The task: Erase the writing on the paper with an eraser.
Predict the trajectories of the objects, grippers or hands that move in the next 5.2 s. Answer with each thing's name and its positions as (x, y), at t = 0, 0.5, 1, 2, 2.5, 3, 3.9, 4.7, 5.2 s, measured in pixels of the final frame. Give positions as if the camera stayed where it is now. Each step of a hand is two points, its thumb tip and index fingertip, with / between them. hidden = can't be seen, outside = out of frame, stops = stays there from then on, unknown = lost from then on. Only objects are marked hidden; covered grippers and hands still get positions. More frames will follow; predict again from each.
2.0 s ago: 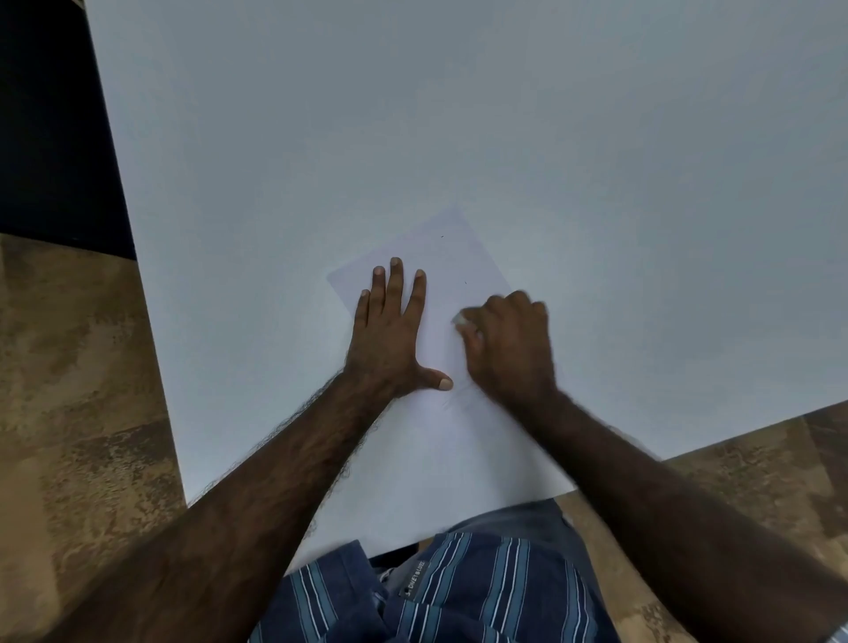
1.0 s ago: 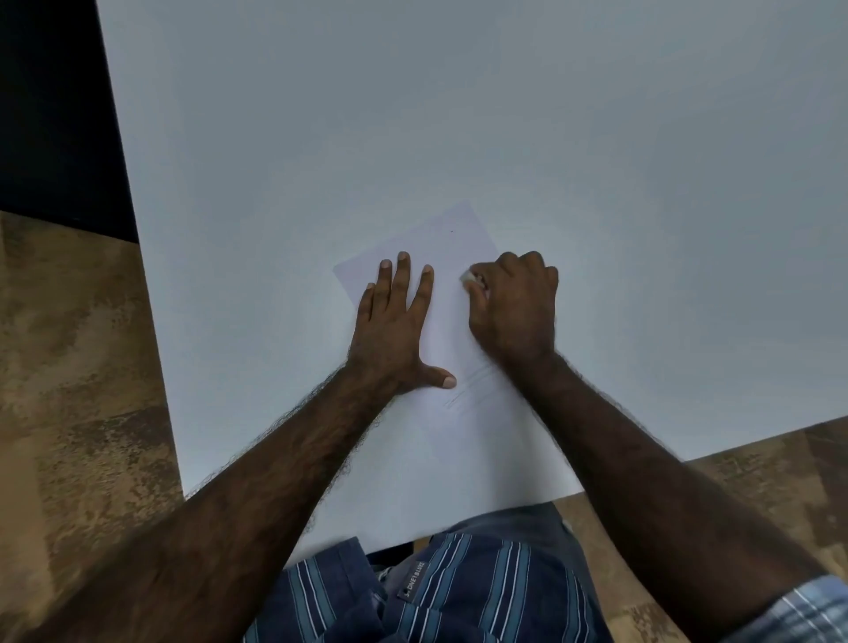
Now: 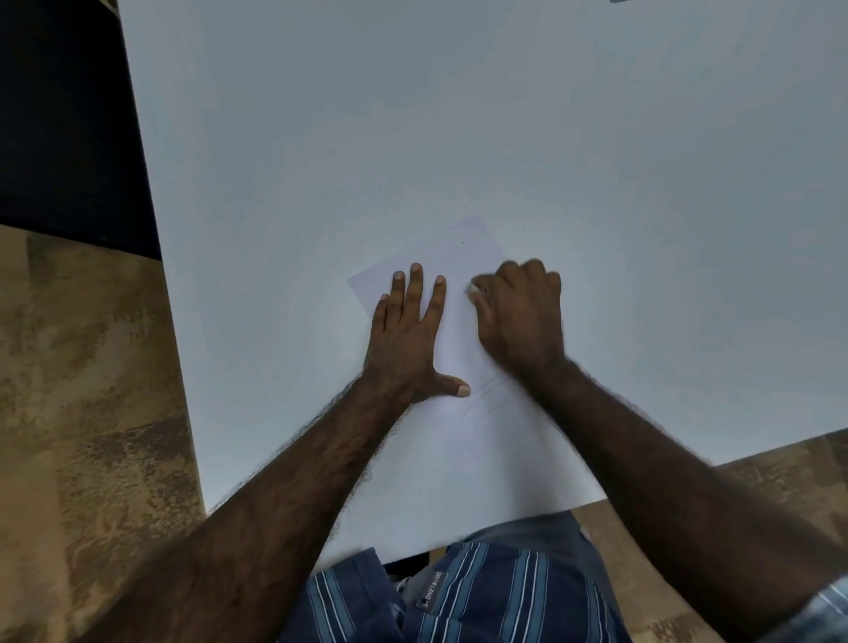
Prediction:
small white eraser: (473, 289) (487, 323) (488, 328) (501, 322) (507, 327) (512, 330) (527, 340) (510, 321) (503, 306)
left hand: (474, 386)/(435, 272) (475, 387)/(436, 275) (467, 421)/(412, 318) (468, 419)/(411, 317) (467, 420)/(410, 317) (467, 420)/(410, 317) (466, 422)/(410, 317) (507, 379)/(463, 277) (507, 379)/(463, 278)
right hand: (484, 290)/(485, 289) (495, 325)/(495, 320) (498, 333)/(499, 330) (515, 325)/(513, 326) (521, 327)/(520, 329) (524, 331)/(525, 332) (534, 343)/(535, 342) (523, 324)/(521, 325) (516, 308)/(516, 307)

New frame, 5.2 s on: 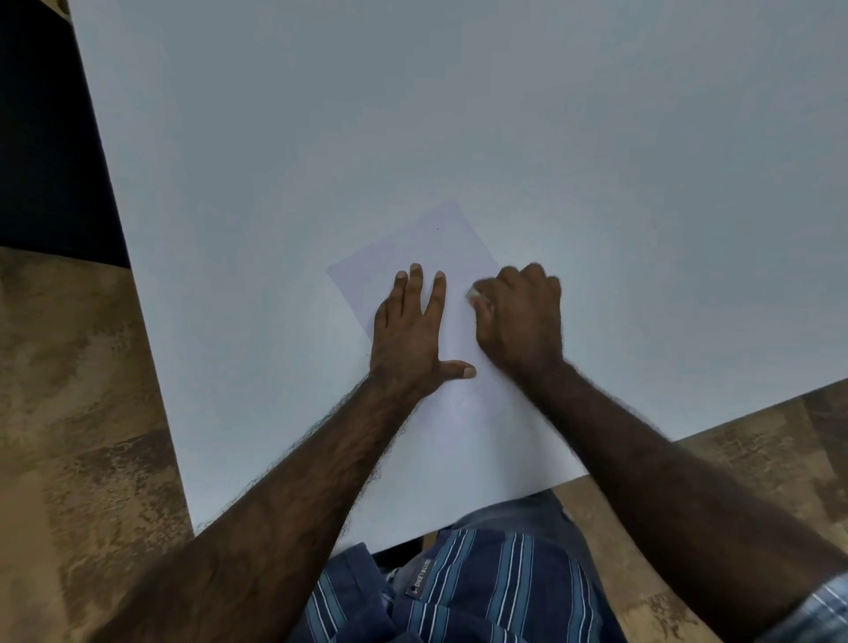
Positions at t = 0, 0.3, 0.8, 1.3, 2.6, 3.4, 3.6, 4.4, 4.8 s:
small white eraser: (474, 294) (456, 339) (453, 322) (469, 303) (461, 359) (506, 333) (442, 398) (492, 330) (480, 344)
left hand: (482, 365)/(433, 269) (476, 359)/(430, 268) (478, 363)/(425, 268) (481, 365)/(425, 268) (466, 428)/(416, 320) stops
right hand: (487, 295)/(487, 295) (466, 340)/(464, 338) (464, 320)/(464, 323) (486, 298)/(484, 300) (477, 359)/(474, 357) (529, 334)/(525, 341) (453, 398)/(451, 401) (510, 331)/(509, 340) (493, 343)/(493, 350)

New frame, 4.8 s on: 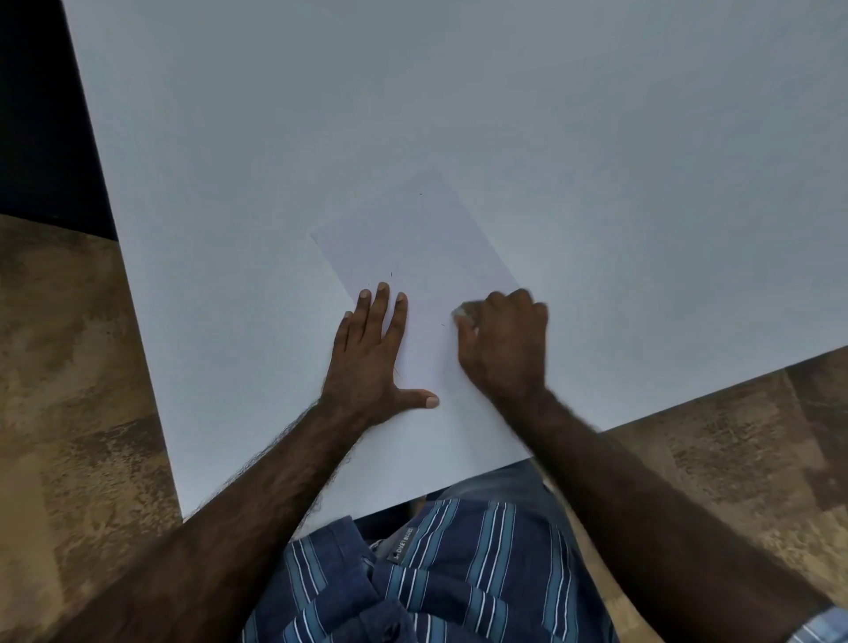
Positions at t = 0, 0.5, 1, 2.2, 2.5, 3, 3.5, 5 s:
small white eraser: (460, 314) (475, 316) (471, 339) (465, 356) (480, 333) (461, 346) (459, 340) (454, 300)
left hand: (445, 395)/(399, 291) (450, 386)/(410, 283) (452, 394)/(427, 282) (477, 375)/(443, 271) (475, 376)/(441, 270) (476, 375)/(441, 271) (476, 374)/(435, 269) (477, 372)/(428, 269)
right hand: (473, 313)/(473, 320) (483, 321)/(482, 320) (483, 338)/(482, 342) (474, 359)/(472, 357) (492, 334)/(490, 334) (472, 350)/(473, 344) (473, 342)/(472, 339) (468, 300)/(469, 297)

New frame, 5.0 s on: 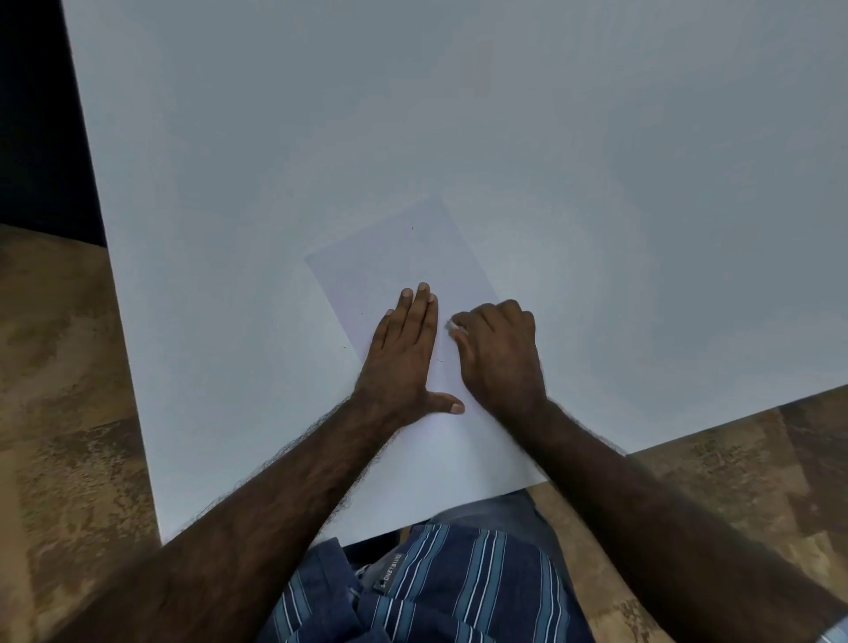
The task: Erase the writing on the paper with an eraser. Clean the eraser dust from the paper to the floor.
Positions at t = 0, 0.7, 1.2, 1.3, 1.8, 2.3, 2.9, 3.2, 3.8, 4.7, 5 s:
small white eraser: (452, 326) (437, 257) (487, 274) (481, 299) (450, 346) (423, 358) (467, 330) (454, 335) (475, 274) (498, 186) (498, 192)
left hand: (472, 401)/(427, 294) (471, 400)/(428, 294) (481, 403)/(441, 296) (471, 385)/(434, 297) (443, 330)/(450, 322) (409, 337)/(417, 344) (374, 360)/(372, 359) (396, 346)/(401, 333) (396, 345)/(403, 330) (462, 370)/(463, 345) (464, 392)/(463, 357)
right hand: (466, 327)/(467, 324) (450, 252)/(451, 257) (493, 269)/(488, 270) (485, 299)/(478, 306) (447, 343)/(441, 355) (420, 364)/(426, 353) (467, 334)/(466, 322) (452, 337)/(454, 331) (477, 278)/(479, 263) (501, 185)/(514, 180) (470, 328)/(507, 291)

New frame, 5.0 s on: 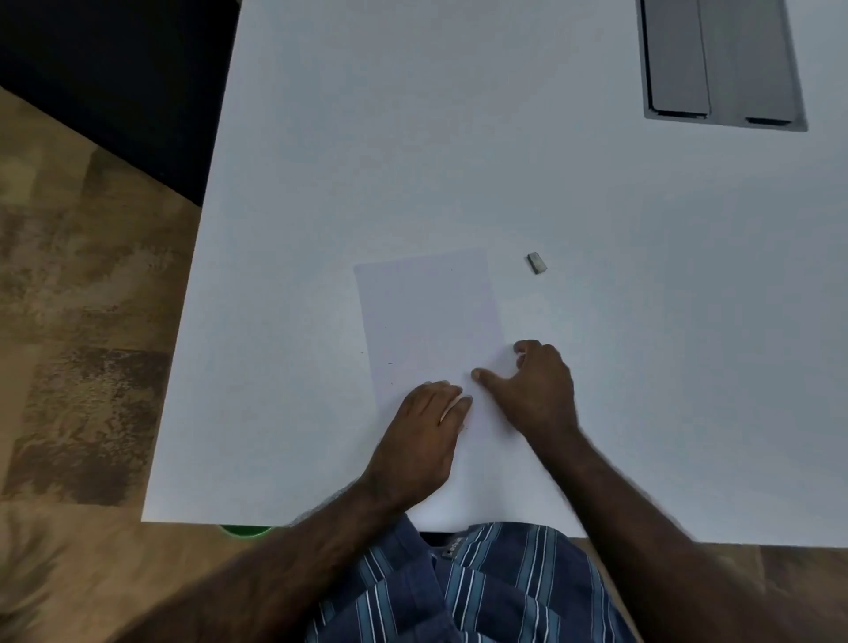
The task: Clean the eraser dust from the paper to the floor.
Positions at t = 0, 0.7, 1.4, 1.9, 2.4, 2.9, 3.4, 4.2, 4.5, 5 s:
white paper sheet: (437, 341) (431, 346) (428, 328) (419, 334) (463, 314) (504, 319) (482, 321) (455, 293) stops
left hand: (450, 425)/(459, 395) (423, 440)/(425, 407) (392, 437)/(385, 403) (377, 441)/(373, 410) (379, 431)/(381, 399) (343, 356)/(342, 326) (354, 299)/(335, 259) (350, 307)/(335, 268) (344, 308)/(334, 273) (359, 311)/(358, 274)
right hand: (474, 371)/(517, 351) (464, 375)/(486, 372) (468, 370)/(477, 356) (462, 374)/(467, 356) (518, 347)/(523, 334) (554, 341)/(573, 319) (542, 368)/(550, 340) (536, 280)/(552, 273) (544, 253)/(559, 265) (456, 395)/(462, 366)

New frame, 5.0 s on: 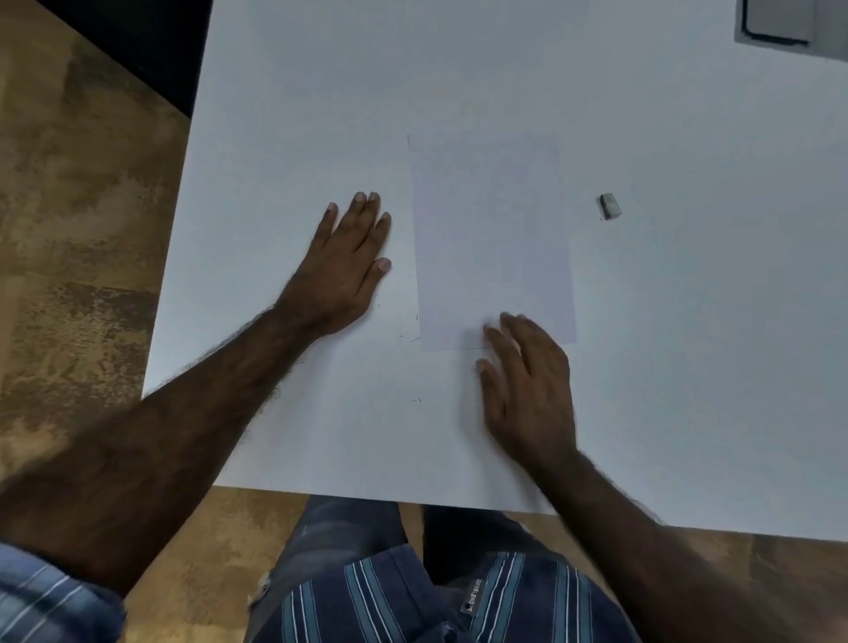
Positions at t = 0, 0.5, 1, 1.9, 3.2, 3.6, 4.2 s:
white paper sheet: (493, 239) (509, 225) stops
left hand: (379, 256)/(379, 210) (411, 289)/(414, 241) (304, 325)/(273, 284) (287, 332)/(260, 294) (280, 308)/(267, 279) (256, 273)/(275, 270) (273, 278)/(274, 266)
right hand: (487, 360)/(496, 327) (508, 338)/(518, 298) (364, 452)/(396, 372) (374, 310)/(412, 237) (331, 250)/(353, 186) (317, 352)/(318, 311) (378, 362)/(374, 315)

